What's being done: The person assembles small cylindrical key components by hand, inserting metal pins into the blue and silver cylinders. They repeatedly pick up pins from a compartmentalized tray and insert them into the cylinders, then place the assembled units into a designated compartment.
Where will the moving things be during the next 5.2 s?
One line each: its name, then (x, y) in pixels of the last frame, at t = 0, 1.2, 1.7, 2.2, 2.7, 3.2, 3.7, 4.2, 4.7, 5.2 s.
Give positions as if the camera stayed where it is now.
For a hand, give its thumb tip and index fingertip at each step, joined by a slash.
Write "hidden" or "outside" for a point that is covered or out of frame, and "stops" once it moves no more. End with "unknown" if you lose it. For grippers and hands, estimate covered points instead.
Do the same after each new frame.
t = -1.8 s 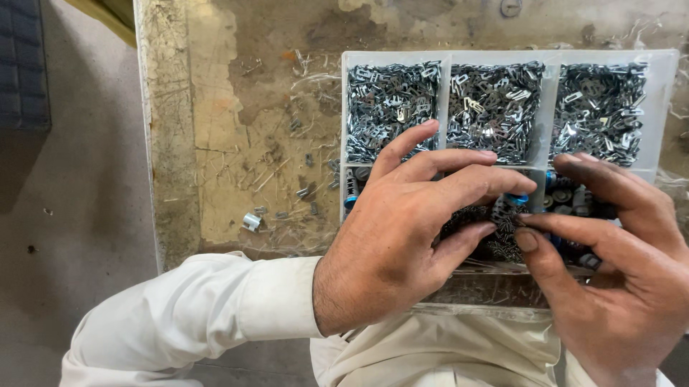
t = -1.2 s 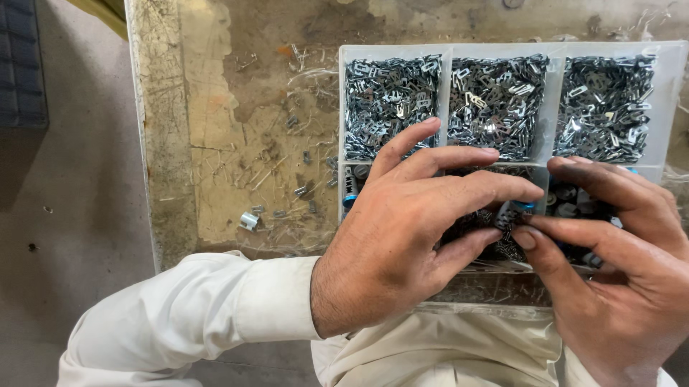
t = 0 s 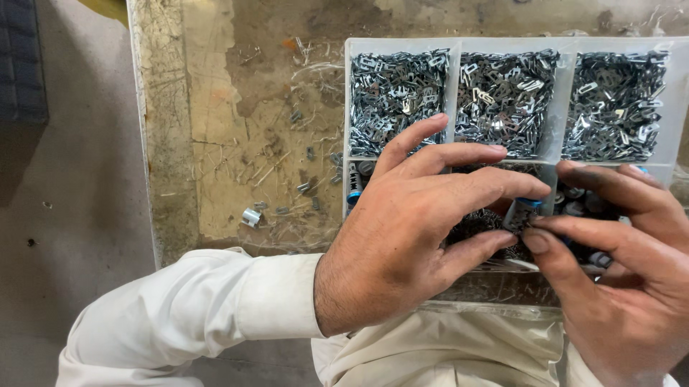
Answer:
left hand: (507, 248)/(540, 190) (503, 251)/(542, 201) (504, 250)/(548, 208) (502, 237)/(544, 185) (501, 238)/(544, 183) (505, 239)/(543, 178) (510, 234)/(539, 166) (502, 239)/(544, 181) (508, 258)/(539, 195) (506, 261)/(541, 200)
right hand: (529, 236)/(547, 221) (534, 239)/(549, 229) (537, 237)/(553, 236) (527, 228)/(546, 208) (522, 228)/(546, 211) (531, 221)/(550, 206) (583, 216)/(610, 192) (528, 224)/(546, 204) (540, 230)/(552, 225) (541, 234)/(553, 231)

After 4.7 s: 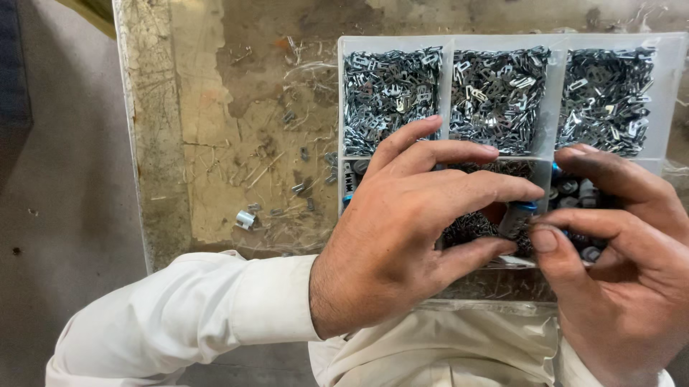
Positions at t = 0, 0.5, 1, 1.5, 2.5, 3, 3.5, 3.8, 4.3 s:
grey lock cylinder with blue cap: (517, 218) (520, 223) (517, 225) (517, 220) outside (480, 369) (476, 367) (477, 360) (475, 344)
black-headed keys on a ring: hidden hidden hidden hidden outside outside (631, 251) (644, 258) (644, 258)
left hand: (503, 256)/(533, 193) (502, 259)/(536, 198) (501, 259)/(539, 201) (501, 254)/(536, 193) outside outside/(477, 352) outside/(475, 346) (482, 386)/(477, 339) (479, 371)/(472, 322)
right hand: (534, 228)/(546, 223) (535, 232)/(547, 229) (535, 238)/(548, 227) (528, 242)/(545, 233) outside outside (612, 253)/(637, 232) (684, 301)/outside (586, 286)/(608, 267)

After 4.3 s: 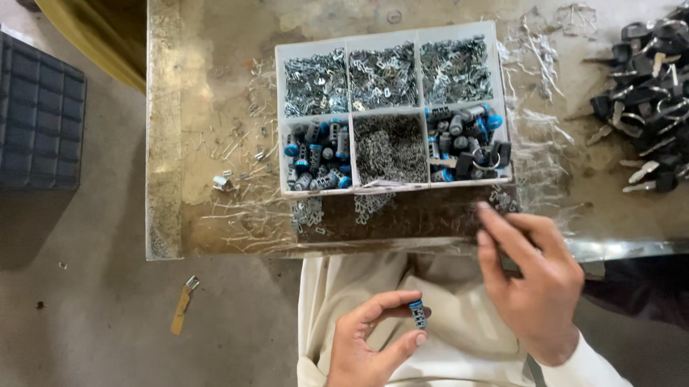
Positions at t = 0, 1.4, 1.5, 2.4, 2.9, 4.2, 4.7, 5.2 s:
grey lock cylinder with blue cap: (418, 314) (411, 287) (412, 289) (413, 291) (409, 288) (325, 274) (378, 288) (390, 286)
left hand: (422, 338)/(415, 296) (414, 308)/(410, 266) (414, 310)/(411, 266) (416, 314)/(413, 270) (416, 308)/(408, 270) (334, 292)/(322, 260) (386, 308)/(374, 270) (395, 308)/(387, 266)
right hand: (483, 231)/(487, 206) (430, 293)/(436, 279) (427, 293)/(432, 279) (448, 266)/(449, 250) (447, 286)/(450, 271) (351, 265)/(338, 241) (396, 289)/(398, 273) (404, 296)/(404, 278)

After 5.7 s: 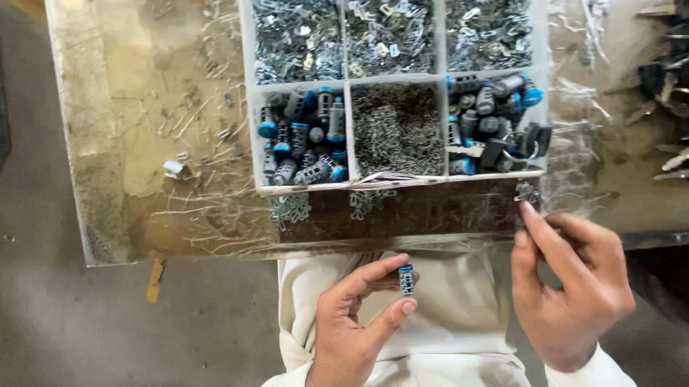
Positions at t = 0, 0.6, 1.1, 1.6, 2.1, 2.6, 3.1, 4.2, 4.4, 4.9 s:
grey lock cylinder with blue cap: (406, 281) (421, 286) (409, 280) (400, 280) (364, 270) (386, 275) (398, 278) (415, 282) stops
left hand: (414, 307)/(404, 261) (426, 312)/(421, 265) (416, 306)/(406, 257) (404, 305)/(394, 257) (372, 293)/(359, 248) (395, 300)/(383, 252) (403, 303)/(395, 254) (422, 308)/(412, 261) stops
right hand: (524, 231)/(528, 211) (462, 267)/(472, 257) (434, 289)/(441, 277) (425, 282)/(420, 263) (397, 237)/(399, 214) (408, 279)/(412, 258) (415, 288)/(413, 271) (505, 244)/(512, 222) (501, 251)/(507, 239) (431, 288)/(438, 280)

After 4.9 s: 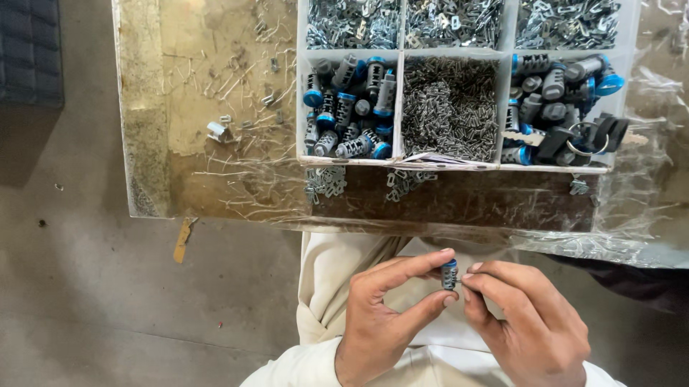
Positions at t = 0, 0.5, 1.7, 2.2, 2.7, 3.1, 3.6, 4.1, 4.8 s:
grey lock cylinder with blue cap: (449, 275) (447, 273) (437, 286) (441, 282) (409, 306) hidden hidden hidden hidden
black-headed keys on a ring: (579, 139) (579, 139) (638, 167) (517, 277) (448, 315) hidden hidden hidden hidden
grey lock cylinder with blue cap: (384, 94) (384, 94) (384, 94) (384, 94) (384, 94) (384, 94) (372, 111) (431, 271) (458, 66)
left hand: (451, 302)/(447, 253) (452, 300)/(446, 250) (441, 299)/(437, 271) (439, 297)/(439, 273) (410, 283)/(395, 243) (371, 266)/(382, 251) (374, 269)/(373, 246) (417, 285)/(413, 245) (443, 111)/(462, 10)
right hand: (464, 281)/(473, 274) (464, 287)/(467, 273) (593, 179)/(615, 165) (503, 274)/(499, 256) (432, 324)/(426, 289) (507, 233)/(538, 83) (386, 145)/(402, 117) (450, 274)/(457, 252) (463, 127)/(472, 73)

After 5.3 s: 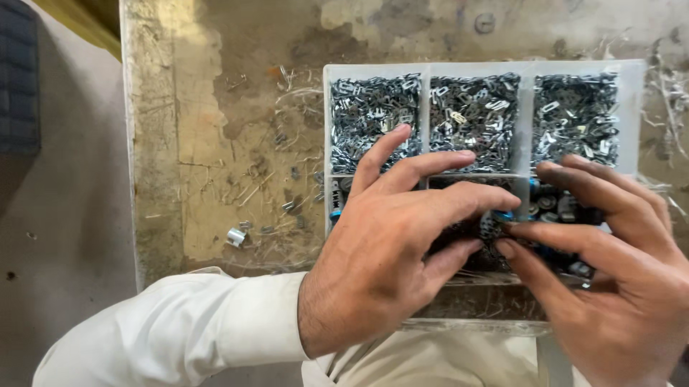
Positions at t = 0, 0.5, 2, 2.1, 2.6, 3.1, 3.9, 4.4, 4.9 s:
grey lock cylinder with blue cap: (492, 225) (494, 230) (500, 239) (500, 239) (499, 242) (502, 237) (501, 236) (497, 252) (496, 232)
left hand: (472, 252)/(510, 203) (478, 259)/(508, 207) (486, 273)/(514, 216) (485, 273)/(513, 216) (483, 276)/(516, 226) (480, 270)/(512, 220) (479, 266)/(513, 216) (477, 266)/(527, 231) (484, 264)/(510, 212)
right hand: (508, 249)/(522, 220) (508, 250)/(519, 229) (522, 245)/(529, 239) (524, 247)/(531, 241) (521, 251)/(530, 247) (526, 250)/(530, 242) (524, 258)/(530, 246) (520, 258)/(528, 251) (500, 259)/(515, 240)

